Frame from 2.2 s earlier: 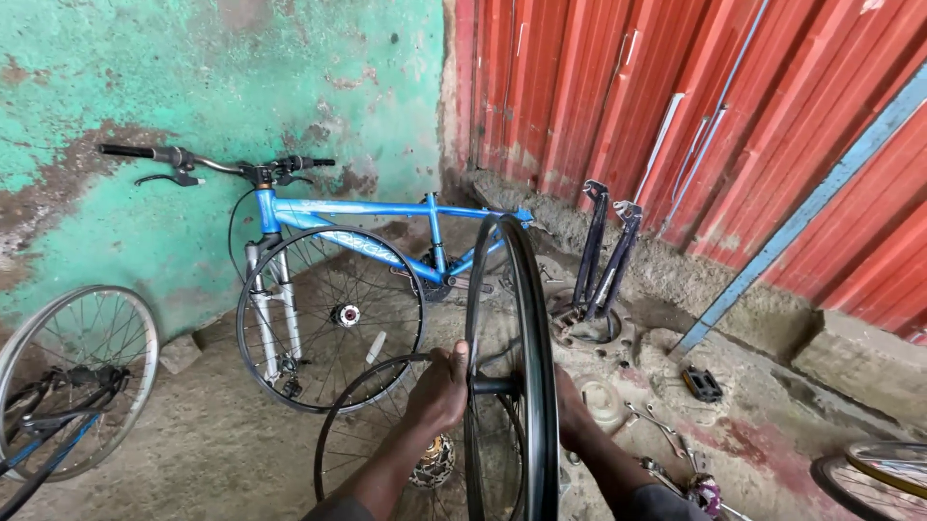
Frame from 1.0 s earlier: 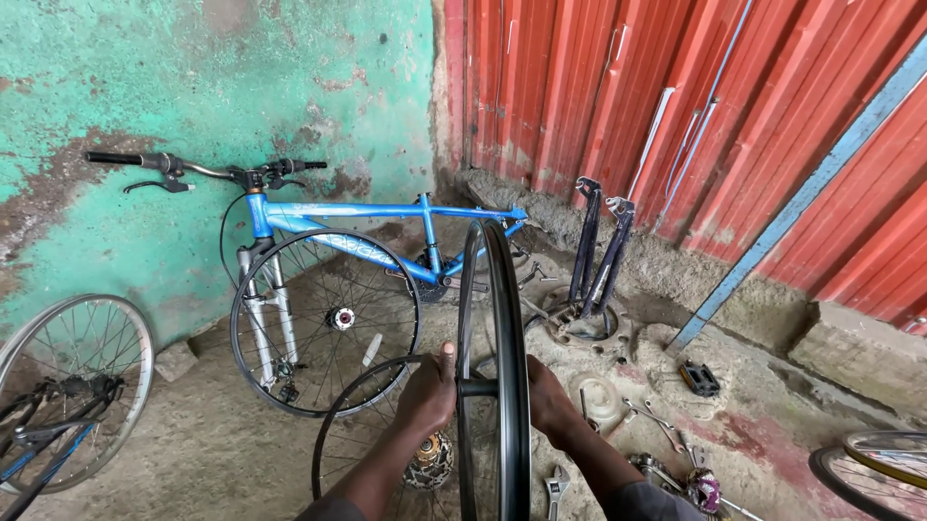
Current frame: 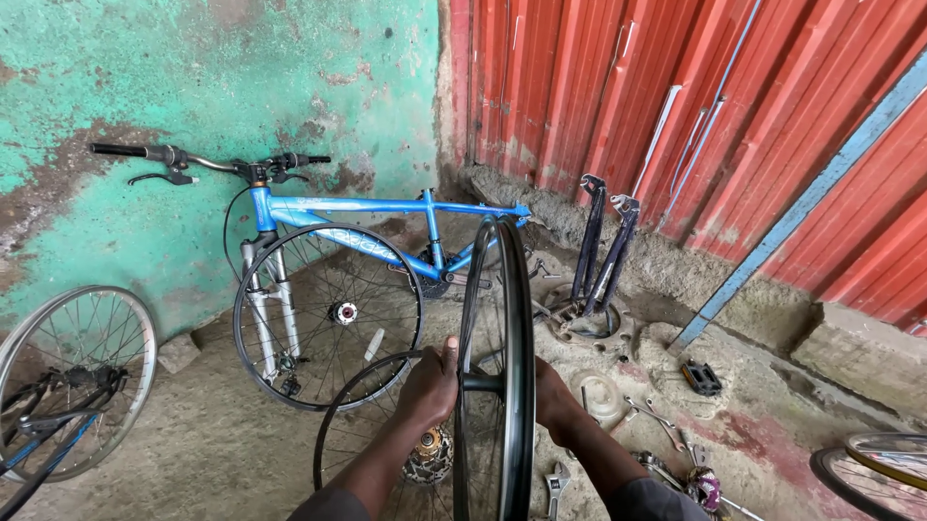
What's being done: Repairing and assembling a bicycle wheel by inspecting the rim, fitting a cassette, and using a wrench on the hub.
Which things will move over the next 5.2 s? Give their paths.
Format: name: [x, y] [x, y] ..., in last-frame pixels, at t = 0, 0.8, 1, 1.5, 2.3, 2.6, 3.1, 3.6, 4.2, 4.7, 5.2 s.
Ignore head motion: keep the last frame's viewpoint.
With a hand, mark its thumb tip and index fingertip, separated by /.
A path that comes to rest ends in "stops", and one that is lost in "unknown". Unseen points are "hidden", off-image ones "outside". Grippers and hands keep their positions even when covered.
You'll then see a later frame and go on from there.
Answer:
left hand: [452, 344]/[445, 371] [449, 346]/[445, 373] [450, 352]/[444, 377] [445, 349]/[457, 375] [445, 357]/[455, 383] [443, 360]/[453, 383] [448, 355]/[456, 372] [449, 360]/[452, 370] [449, 362]/[453, 368] [384, 302]/[444, 309] [441, 346]/[433, 343]
right hand: [508, 363]/[505, 364] [510, 380]/[499, 384] [510, 376]/[498, 386] [510, 379]/[499, 402] [514, 378]/[505, 396] [520, 373]/[512, 400] [520, 373]/[511, 394] [518, 370]/[512, 391] [519, 374]/[509, 390] [521, 371]/[514, 384] [549, 367]/[546, 364]

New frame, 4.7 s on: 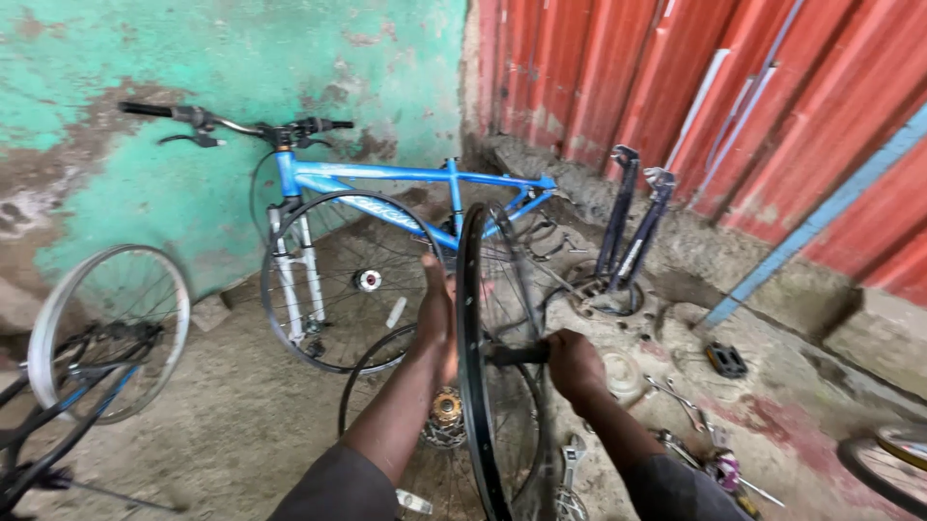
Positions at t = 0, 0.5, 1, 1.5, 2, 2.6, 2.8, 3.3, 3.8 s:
black spoked bicycle wheel with black hub: [507, 355] [522, 334] [293, 356] outside hidden outside outside outside outside
left hand: [419, 261]/[478, 271] [477, 306]/[468, 303] [221, 397]/[196, 410] outside unknown
right hand: [552, 339]/[545, 351] [582, 336]/[578, 332] [468, 339]/[451, 350] [416, 369]/[398, 389] outside outside outside outside outside

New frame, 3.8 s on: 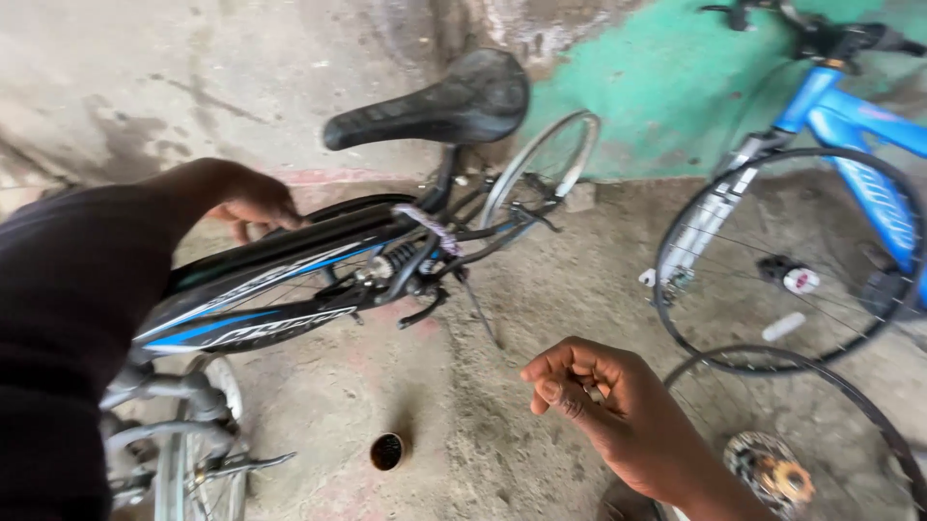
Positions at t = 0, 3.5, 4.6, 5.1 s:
black spoked bicycle wheel with black hub: [297, 263] [340, 245] [309, 188] [521, 237]
left hand: [307, 225]/[296, 228] outside [244, 119]/[243, 110] unknown

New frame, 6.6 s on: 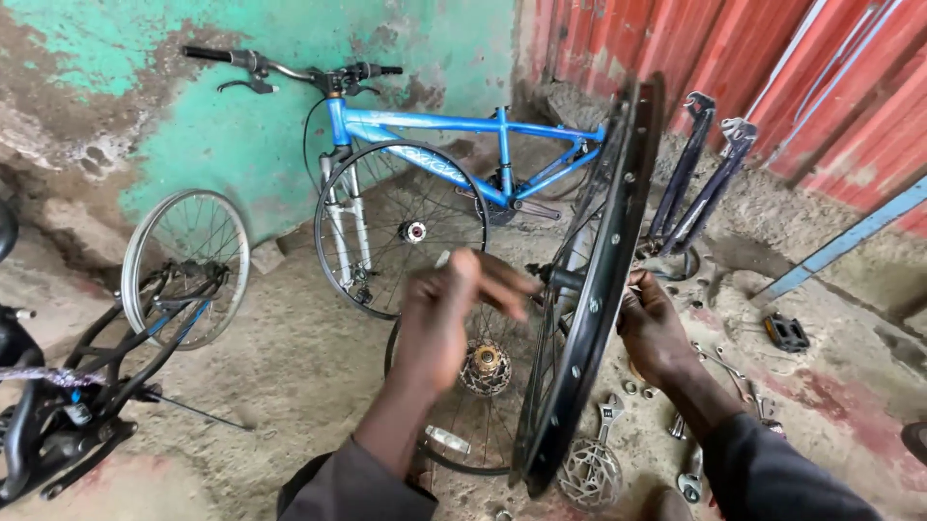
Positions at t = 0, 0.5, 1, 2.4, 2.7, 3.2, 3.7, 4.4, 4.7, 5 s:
black spoked bicycle wheel with black hub: [587, 282] [560, 280] [498, 286] [493, 279] [486, 278] [504, 281] [515, 279] [506, 280] [499, 279] [493, 279]
quick-release skewer with black lever: [627, 287] [596, 288] [589, 296] [588, 289] [592, 290] [589, 290] [599, 285] [587, 284] stops
left hand: [494, 270]/[526, 281] [510, 268]/[518, 272] [490, 272]/[520, 268] [474, 261]/[484, 262] [478, 259]/[490, 263] [479, 254]/[487, 257] [461, 281]/[474, 282] [470, 253]/[495, 257] [471, 254]/[496, 263] [475, 264]/[486, 261]
right hand: [616, 285]/[614, 286] [605, 279]/[603, 282] [598, 304]/[580, 293] [647, 284]/[592, 320] [661, 283]/[588, 293] [650, 298]/[600, 351] [675, 278]/[606, 293] [675, 279]/[596, 315] [672, 274]/[594, 303] [669, 278]/[590, 322]

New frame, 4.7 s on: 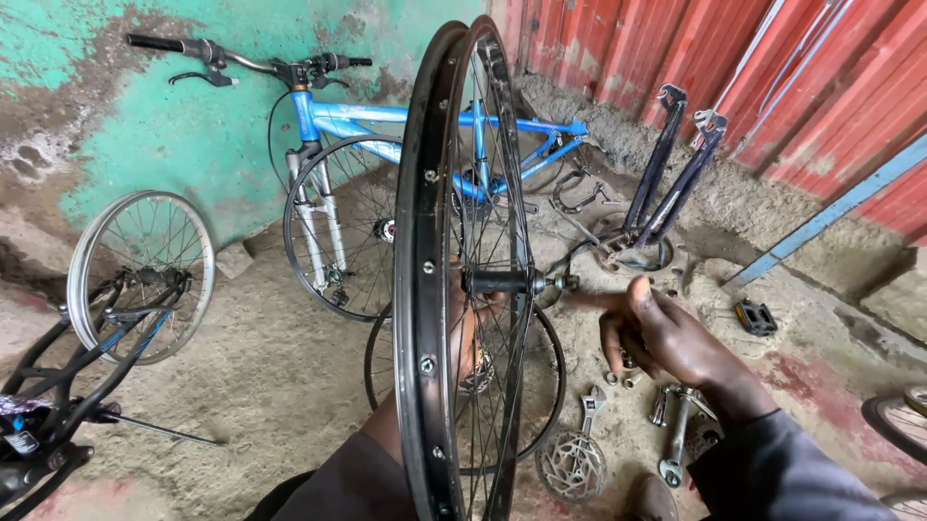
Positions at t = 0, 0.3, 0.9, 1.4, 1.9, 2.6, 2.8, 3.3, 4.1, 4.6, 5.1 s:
black spoked bicycle wheel with black hub: [478, 279] [472, 279] [473, 280] [473, 283] [476, 287] [457, 276] [466, 280] [470, 273] stops
quick-release skewer with black lever: [566, 282] [568, 285] [563, 285] [566, 286] [571, 293] [555, 261] [562, 273] [563, 276] stops
right hand: [658, 275]/[578, 305] [655, 279]/[574, 325] [651, 280]/[572, 291] [628, 307]/[594, 350] [625, 292]/[577, 336] [613, 283]/[571, 286] [625, 272]/[593, 259] [600, 300]/[581, 335] [655, 266]/[601, 291] [642, 265]/[572, 260] [647, 283]/[578, 262]

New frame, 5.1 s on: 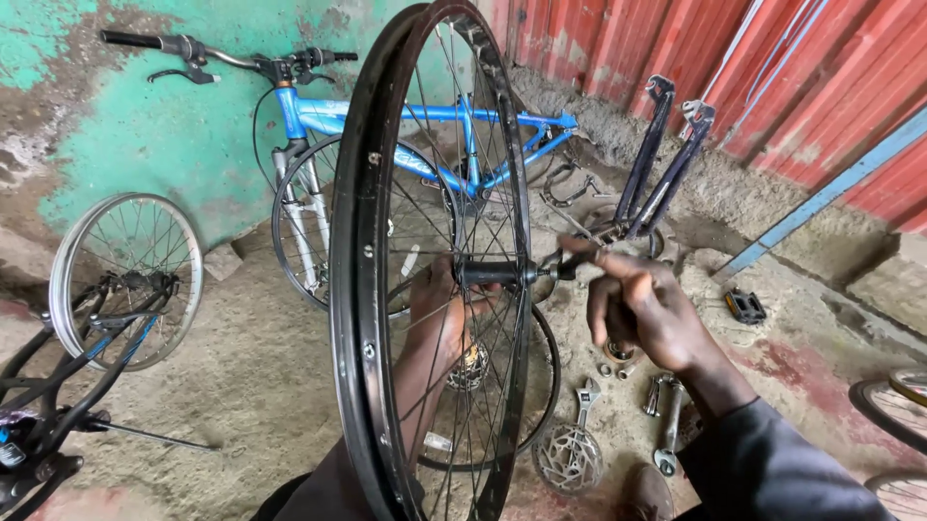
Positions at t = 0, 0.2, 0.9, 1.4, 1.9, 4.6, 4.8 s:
black spoked bicycle wheel with black hub: [456, 269] [454, 269] [477, 268] [469, 280] [449, 277] hidden outside
quick-release skewer with black lever: [562, 268] [554, 270] [556, 278] [566, 288] [594, 281] [87, 369] [249, 371]
left hand: [445, 255]/[468, 263] [435, 255]/[461, 264] [451, 251]/[466, 263] [460, 260]/[463, 278] [438, 253]/[447, 265] unknown
right hand: [638, 275]/[570, 256] [615, 306]/[555, 308] [654, 263]/[571, 273] [611, 302]/[581, 296] [623, 289]/[616, 299] [28, 307]/[36, 320] [222, 360]/[168, 321]

